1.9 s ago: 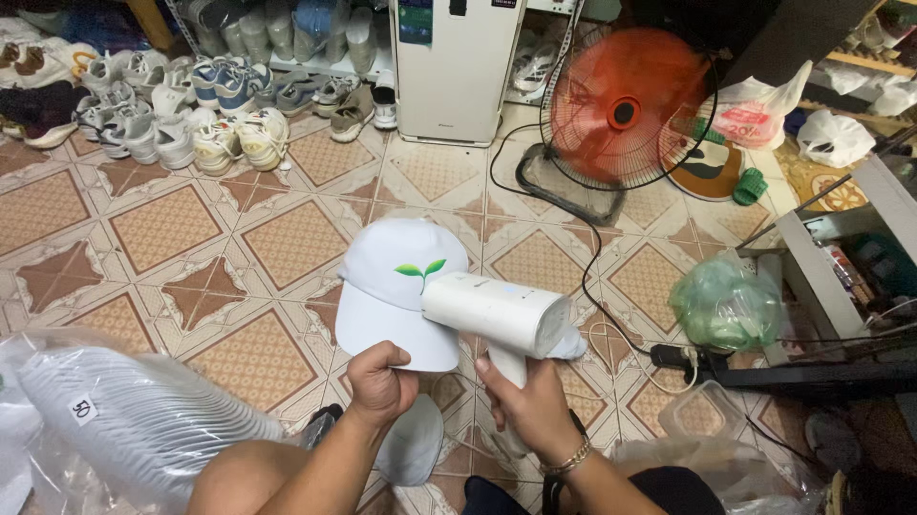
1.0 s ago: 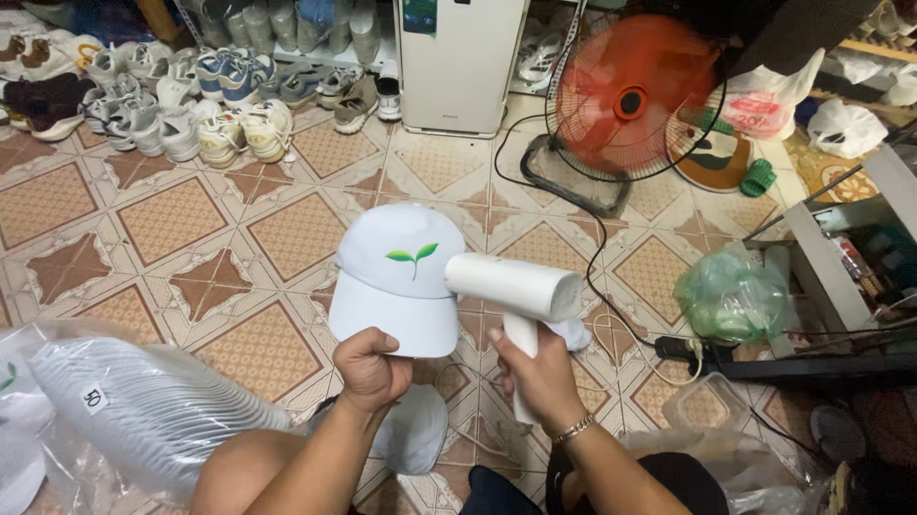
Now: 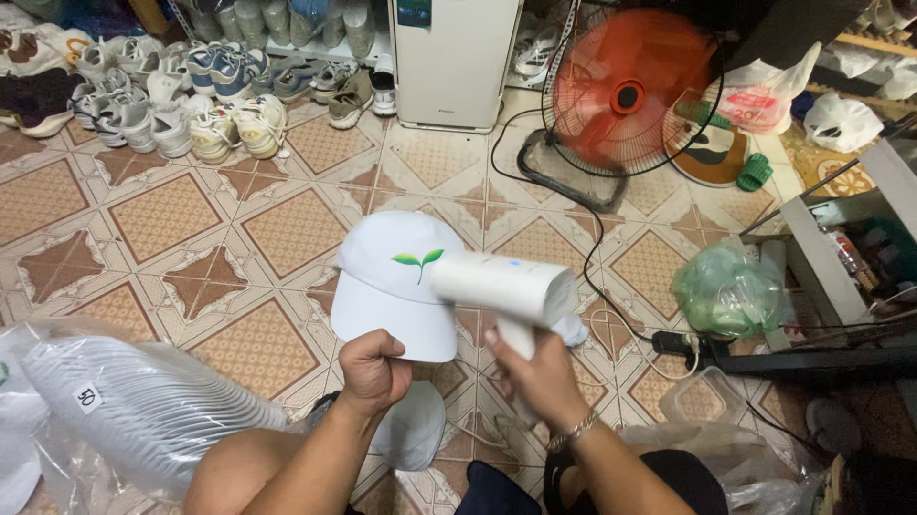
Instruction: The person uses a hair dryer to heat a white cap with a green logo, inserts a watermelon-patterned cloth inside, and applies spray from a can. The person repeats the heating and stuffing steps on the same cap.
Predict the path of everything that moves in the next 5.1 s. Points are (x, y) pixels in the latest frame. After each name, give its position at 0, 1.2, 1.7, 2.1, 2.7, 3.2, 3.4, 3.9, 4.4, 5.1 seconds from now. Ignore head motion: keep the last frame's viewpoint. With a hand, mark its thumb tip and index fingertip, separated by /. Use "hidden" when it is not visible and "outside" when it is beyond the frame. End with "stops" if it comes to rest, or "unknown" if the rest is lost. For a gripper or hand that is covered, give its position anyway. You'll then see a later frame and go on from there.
white cap with green sprout logo: (397, 285) (403, 287) (409, 291) (412, 288) (437, 275) (432, 295) (424, 299) (425, 316) (447, 328) (445, 319)
white handheld hair dryer: (506, 293) (526, 281) (533, 292) (545, 277) (563, 275) (513, 302) (495, 327) (504, 323) (519, 294) (524, 295)
watermelon-patterned and brown cloth bundle: hidden hidden hidden hidden (395, 252) (409, 260) (409, 265) (414, 273) (432, 276) (420, 278)
left hand: (397, 344)/(403, 294) (381, 345)/(396, 290) (378, 352)/(404, 293) (386, 346)/(415, 302) (428, 333)/(427, 304) (418, 301)/(427, 304) (412, 299)/(425, 308) (413, 300)/(427, 313) (422, 305)/(429, 327) (429, 313)/(437, 323)
right hand: (488, 336)/(501, 333) (507, 329)/(523, 317) (523, 335)/(533, 326) (529, 326)/(547, 317) (551, 309)/(551, 311) (514, 344)/(520, 329) (516, 362)/(506, 336) (514, 362)/(512, 336) (514, 348)/(517, 314) (517, 344)/(524, 304)

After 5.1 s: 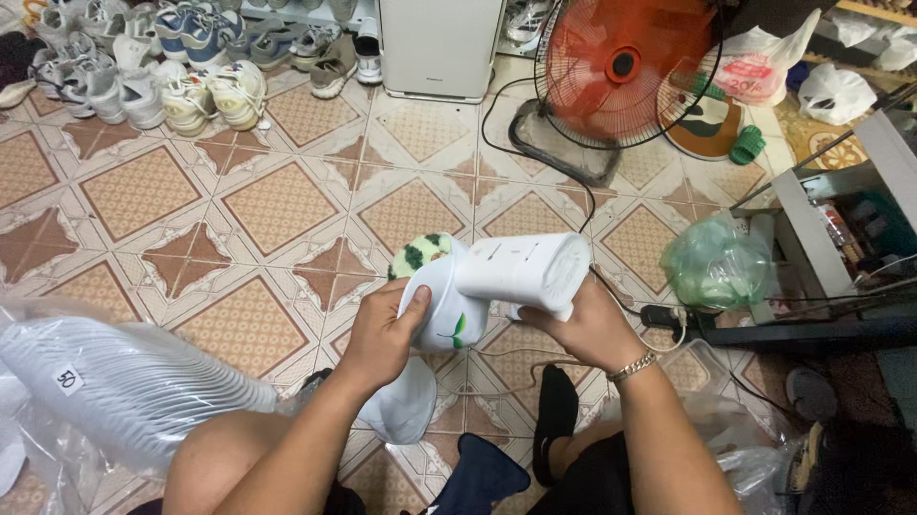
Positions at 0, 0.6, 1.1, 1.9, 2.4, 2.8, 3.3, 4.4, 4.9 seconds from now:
white cap with green sprout logo: (443, 298) (439, 298) (440, 296) (491, 270) (502, 271) (493, 279) (484, 293) (417, 263) (416, 268)
white handheld hair dryer: (524, 272) (518, 279) (520, 270) (628, 241) (650, 251) (643, 253) (630, 258) (505, 284) (515, 278)
watermelon-patterned and brown cloth bundle: (417, 255) (415, 250) (414, 249) (494, 209) (545, 184) (527, 193) (508, 209) (373, 239) (369, 241)
left hand: (427, 291)/(435, 301) (422, 290)/(434, 299) (425, 290)/(432, 299) (418, 326)/(433, 270) (454, 324)/(452, 281) (430, 301)/(452, 275) (429, 304)/(430, 265) (395, 268)/(397, 279) (392, 274)/(396, 284)
right hand: (517, 322)/(524, 281) (514, 326)/(521, 286) (508, 319)/(518, 283) (584, 262)/(573, 258) (586, 287)/(597, 281) (575, 293)/(592, 287) (565, 301)/(582, 293) (503, 321)/(505, 320) (505, 313)/(511, 314)

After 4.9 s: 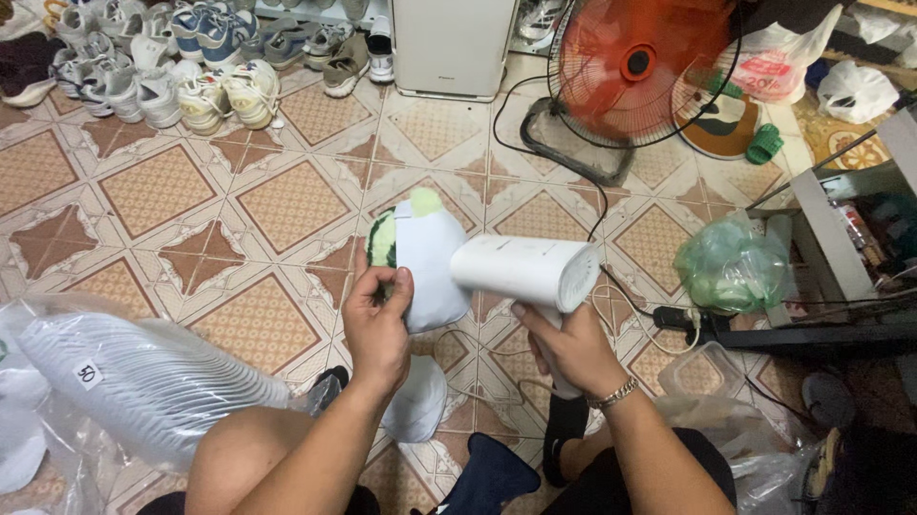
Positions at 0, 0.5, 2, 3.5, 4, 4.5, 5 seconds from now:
white cap with green sprout logo: (428, 266) (430, 267) (440, 274) (457, 265) (484, 274) (489, 332) (434, 246)
white handheld hair dryer: (527, 278) (533, 273) (545, 269) (613, 255) (618, 261) (613, 273) (545, 280)
watermelon-patterned and brown cloth bundle: (383, 239) (383, 239) (398, 237) (447, 195) (448, 222) (429, 372) (393, 278)
left hand: (405, 272)/(409, 282) (407, 276)/(407, 290) (403, 274)/(405, 287) (383, 278)/(385, 285) (395, 284)/(427, 242) (432, 328)/(457, 298) (434, 289)/(405, 239)
right hand: (517, 313)/(522, 313) (524, 304)/(528, 303) (538, 305)/(545, 295) (563, 277)/(572, 286) (559, 291)/(573, 291) (555, 321)/(565, 298) (531, 322)/(536, 322)

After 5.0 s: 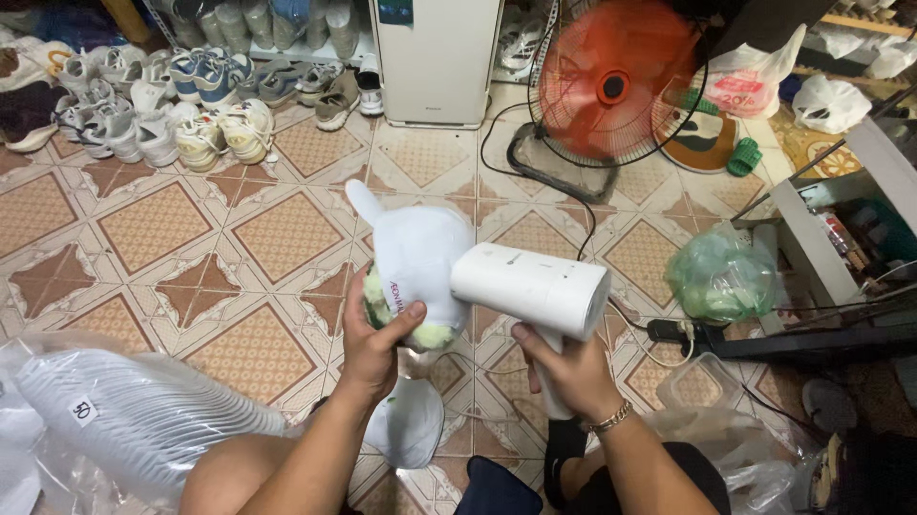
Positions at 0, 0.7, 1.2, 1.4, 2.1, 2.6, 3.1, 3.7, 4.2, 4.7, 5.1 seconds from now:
white cap with green sprout logo: (420, 265) (420, 265) (426, 263) (428, 263) (429, 260) (439, 242) (446, 253) (435, 268) (478, 306) (416, 286) (386, 278)
white handheld hair dryer: (532, 293) (532, 298) (547, 289) (544, 300) (524, 318) (568, 285) (567, 292) (605, 262) (613, 266) (591, 261) (496, 315)
watermelon-patterned and brown cloth bundle: (381, 298) (377, 298) (377, 297) (378, 299) (389, 296) (415, 293) (417, 296) (401, 340) (483, 411) hidden hidden
left hand: (421, 307)/(392, 259) (430, 317)/(394, 263) (425, 321)/(394, 263) (430, 331)/(398, 262) (435, 337)/(396, 265) (408, 348)/(413, 280) (400, 350)/(419, 284) (463, 366)/(385, 288) (308, 300)/(441, 316) (385, 335)/(401, 318) (405, 342)/(408, 328)
right hand: (519, 335)/(525, 335) (517, 337)/(523, 329) (533, 325)/(537, 322) (533, 338)/(536, 324) (524, 354)/(541, 310) (552, 321)/(557, 318) (560, 324)/(559, 323) (569, 286)/(559, 286) (568, 298)/(565, 294) (562, 289)/(557, 299) (500, 351)/(507, 309)

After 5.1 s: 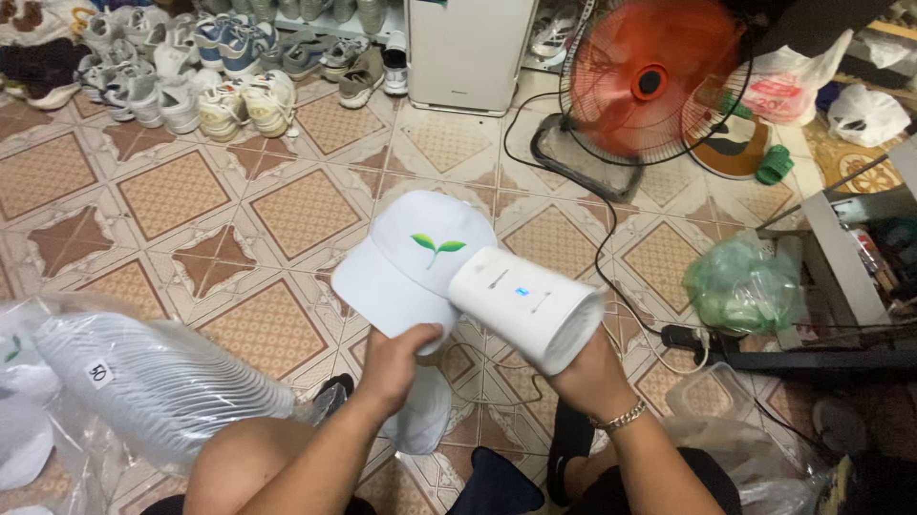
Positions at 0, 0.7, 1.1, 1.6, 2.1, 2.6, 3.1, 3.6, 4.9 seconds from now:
white cap with green sprout logo: (415, 263) (432, 270) (431, 276) (426, 271) (422, 272) (432, 273) (422, 272) (466, 267) (402, 298)
white handheld hair dryer: (527, 309) (552, 321) (549, 312) (567, 289) (534, 308) (574, 275) (614, 275) (533, 309) (500, 392)
watermelon-patterned and brown cloth bundle: hidden hidden hidden hidden hidden hidden hidden (430, 249) (388, 337)
left hand: (431, 329)/(434, 314) (452, 344)/(451, 320) (450, 346)/(451, 325) (443, 337)/(445, 315) (451, 339)/(449, 318) (455, 345)/(453, 324) (399, 294)/(422, 277) (449, 351)/(455, 287) (369, 260)/(400, 285)
right hand: (528, 346)/(538, 304) (539, 358)/(550, 328) (543, 355)/(547, 321) (546, 341)/(555, 320) (525, 350)/(538, 312) (546, 322)/(553, 312) (581, 310)/(595, 301) (526, 351)/(527, 310) (519, 419)/(517, 401)

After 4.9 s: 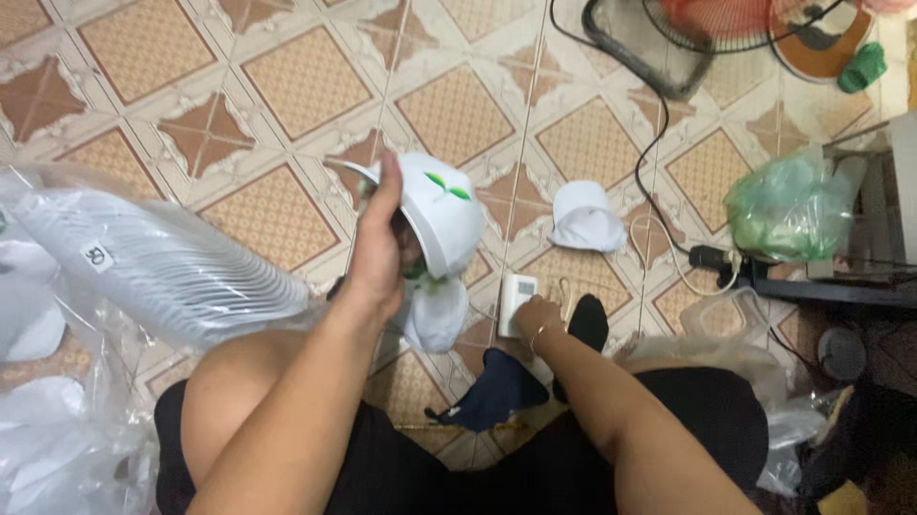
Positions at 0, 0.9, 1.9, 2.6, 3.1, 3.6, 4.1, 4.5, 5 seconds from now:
white cap with green sprout logo: (427, 212) outside (646, 489) (642, 389) (435, 272) (474, 279) (514, 287) (665, 328) (661, 315)
white handheld hair dryer: (517, 305) hidden hidden (532, 335) (532, 335) hidden hidden hidden hidden
watermelon-patterned and brown cloth bundle: (411, 260) outside outside (586, 458) stops
clear plastic bag: (731, 365) (731, 365) (731, 365) (731, 365) (731, 365) (731, 365) (658, 401) (656, 406) (661, 411)
left hand: (388, 161)/(424, 193) outside outside (565, 494)/(538, 439) (354, 422)/(355, 373) unknown
right hand: (533, 331)/(532, 313) outside (802, 503)/(782, 470) (654, 497)/(659, 434) outside outside (679, 414)/(678, 410) (697, 415)/(689, 412) (701, 380)/(696, 384)

